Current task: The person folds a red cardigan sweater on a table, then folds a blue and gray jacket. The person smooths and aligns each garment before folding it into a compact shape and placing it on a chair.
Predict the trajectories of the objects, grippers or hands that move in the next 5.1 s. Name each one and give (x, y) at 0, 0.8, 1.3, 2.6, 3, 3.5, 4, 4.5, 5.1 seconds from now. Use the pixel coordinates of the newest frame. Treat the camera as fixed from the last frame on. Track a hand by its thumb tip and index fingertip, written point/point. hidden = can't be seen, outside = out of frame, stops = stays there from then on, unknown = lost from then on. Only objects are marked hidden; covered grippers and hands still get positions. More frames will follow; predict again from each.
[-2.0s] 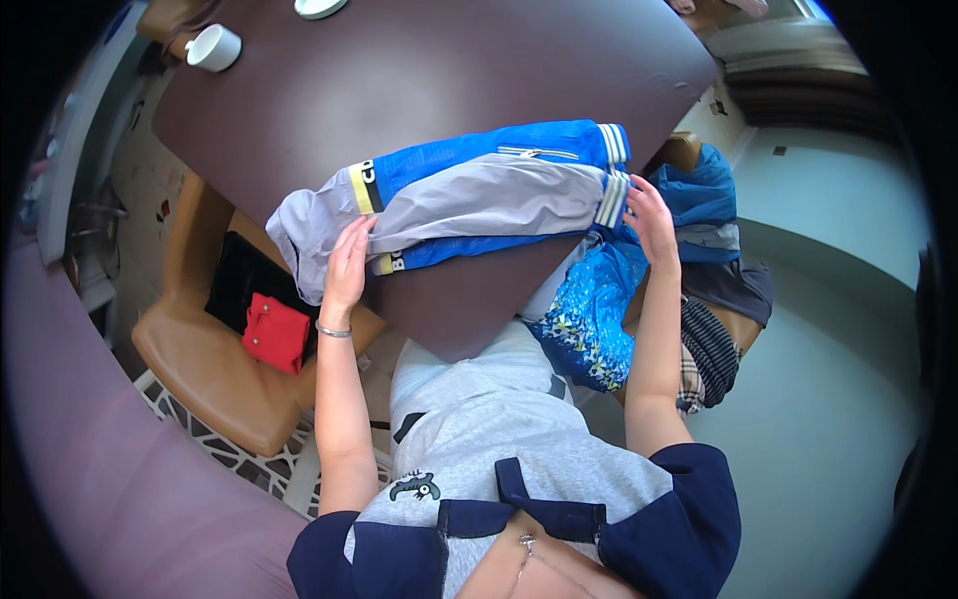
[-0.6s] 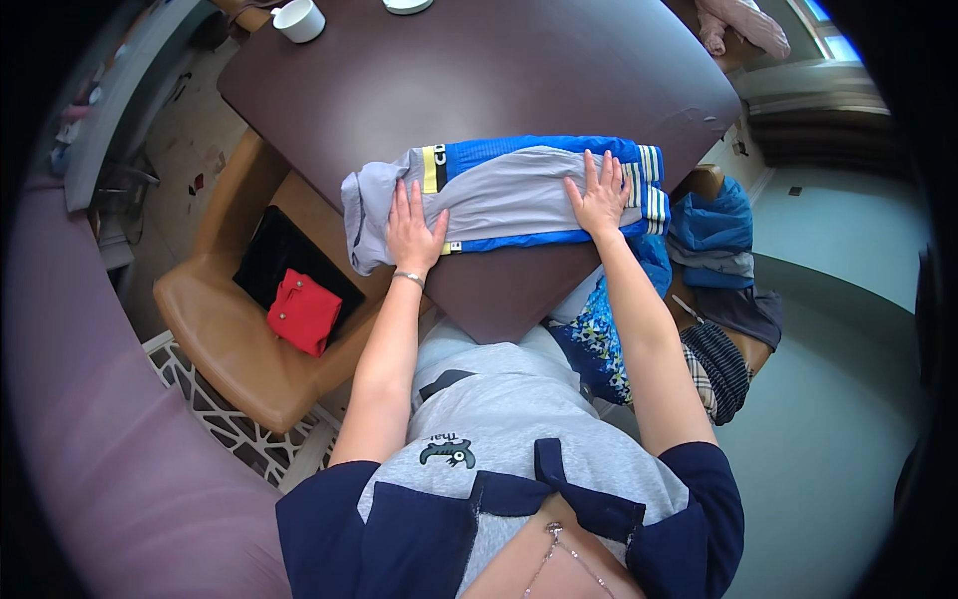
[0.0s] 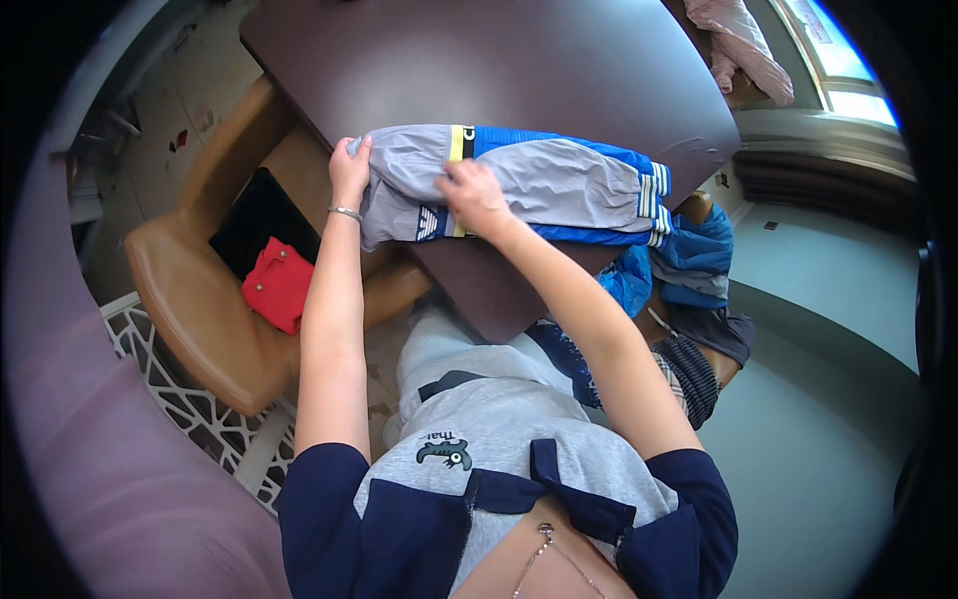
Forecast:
blue and gray jacket: (509, 184) (502, 190) (530, 194) (485, 190) (473, 187) (470, 187) (466, 189) (467, 190) (544, 179)
left hand: (369, 138)/(359, 145) (448, 192)/(425, 148) (510, 205)/(517, 167) (579, 245)/(579, 219) (568, 244)/(569, 223) (510, 188)/(518, 165) (514, 218)/(524, 179) (366, 201)/(362, 202) (560, 212)/(573, 147)
right hand: (451, 196)/(439, 183) (489, 190)/(516, 154) (564, 186)/(594, 164) (548, 183)/(557, 154) (501, 194)/(536, 157) (523, 196)/(552, 156) (527, 186)/(541, 158) (502, 213)/(522, 174) (522, 214)/(521, 185)

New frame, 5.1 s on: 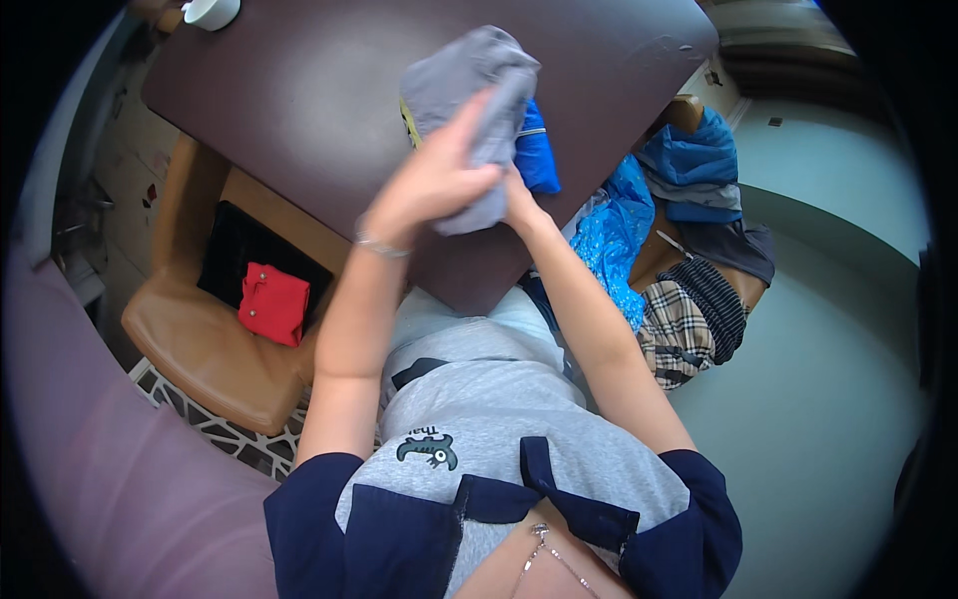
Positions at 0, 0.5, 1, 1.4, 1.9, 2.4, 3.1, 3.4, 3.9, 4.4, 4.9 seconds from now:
blue and gray jacket: (474, 132) (476, 136) (482, 135) (457, 140) (409, 161) (431, 149) (489, 131) (503, 136) (475, 138) stops
left hand: (493, 169)/(489, 88) (512, 100)/(535, 70) (531, 86)/(521, 43) (462, 168)/(399, 98) (297, 183)/(301, 172) (324, 185)/(299, 171) (500, 134)/(481, 96) (510, 165)/(498, 108) (470, 134)/(479, 118) (500, 155)/(482, 118) (471, 144)/(464, 118)
right hand: (471, 173)/(458, 143) (456, 188)/(460, 150) (439, 171)/(450, 133) (431, 166)/(451, 119) (454, 151)/(469, 111) (559, 114)/(559, 83) (561, 134)/(567, 105) (605, 136)/(602, 108) (446, 147)/(451, 113) (545, 120)/(550, 95) (519, 136)/(528, 110)

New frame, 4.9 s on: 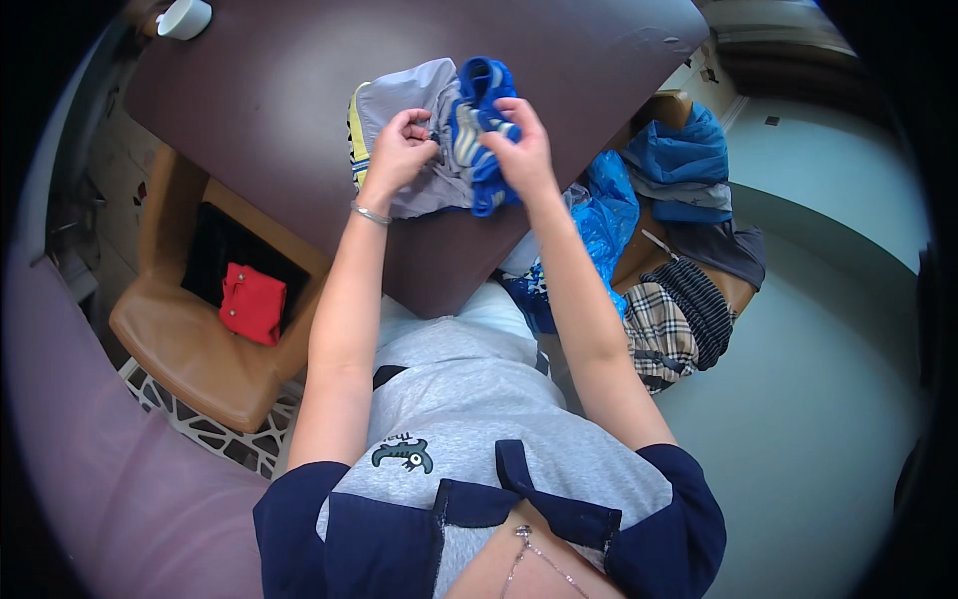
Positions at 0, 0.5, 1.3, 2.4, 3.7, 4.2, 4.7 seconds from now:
blue and gray jacket: (437, 138) (432, 139) (426, 136) (398, 119) (403, 154) (422, 228) (352, 237)
left hand: (436, 145)/(430, 118) (414, 121)/(411, 109) (453, 157)/(459, 135) (413, 145)/(413, 100) (486, 153)/(485, 147) (483, 177)/(483, 170) (548, 236)/(547, 234)
right hand: (482, 136)/(493, 108) (450, 150)/(455, 114) (439, 133)/(440, 132) (462, 136)/(475, 110) (437, 187)/(425, 177) (456, 207)/(436, 203) (381, 260)/(377, 250)

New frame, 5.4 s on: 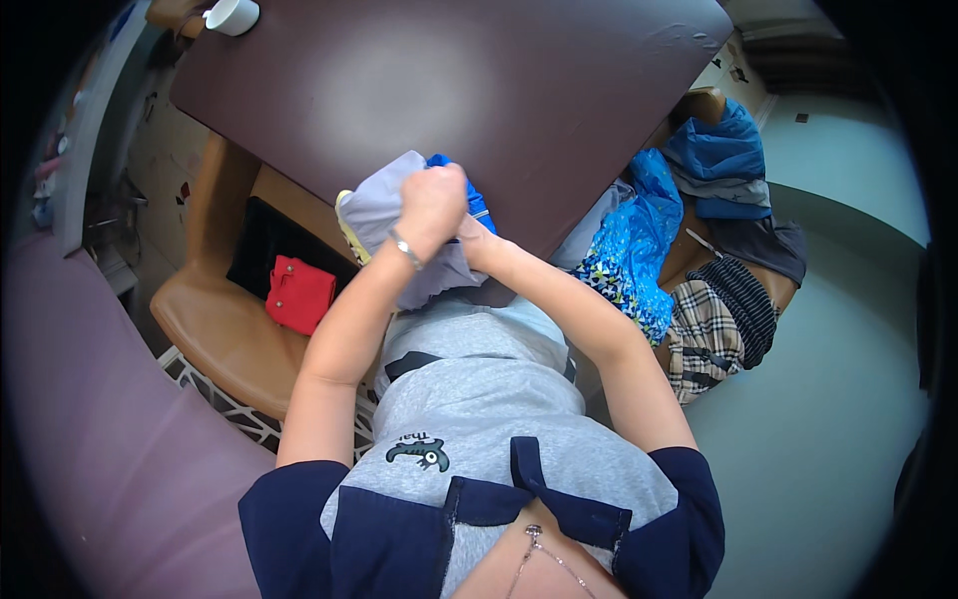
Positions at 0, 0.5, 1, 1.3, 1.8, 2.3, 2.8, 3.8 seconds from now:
blue and gray jacket: (412, 228) (410, 224) (456, 159) (487, 135) (494, 147) (477, 188) (478, 184) (503, 203)
left hand: (451, 190)/(449, 190) (483, 226)/(477, 218) (491, 316)/(491, 319) (508, 217)/(491, 207) (532, 234)/(523, 231) (538, 259)/(528, 258) (503, 213)/(521, 175) (454, 155)/(450, 158)
right hand: (427, 240)/(411, 214) (411, 215)/(405, 193) (440, 130)/(447, 105) (479, 103)/(490, 81) (491, 164)/(500, 144) (478, 219)/(461, 196) (536, 218)/(540, 193) (552, 171)/(545, 172)

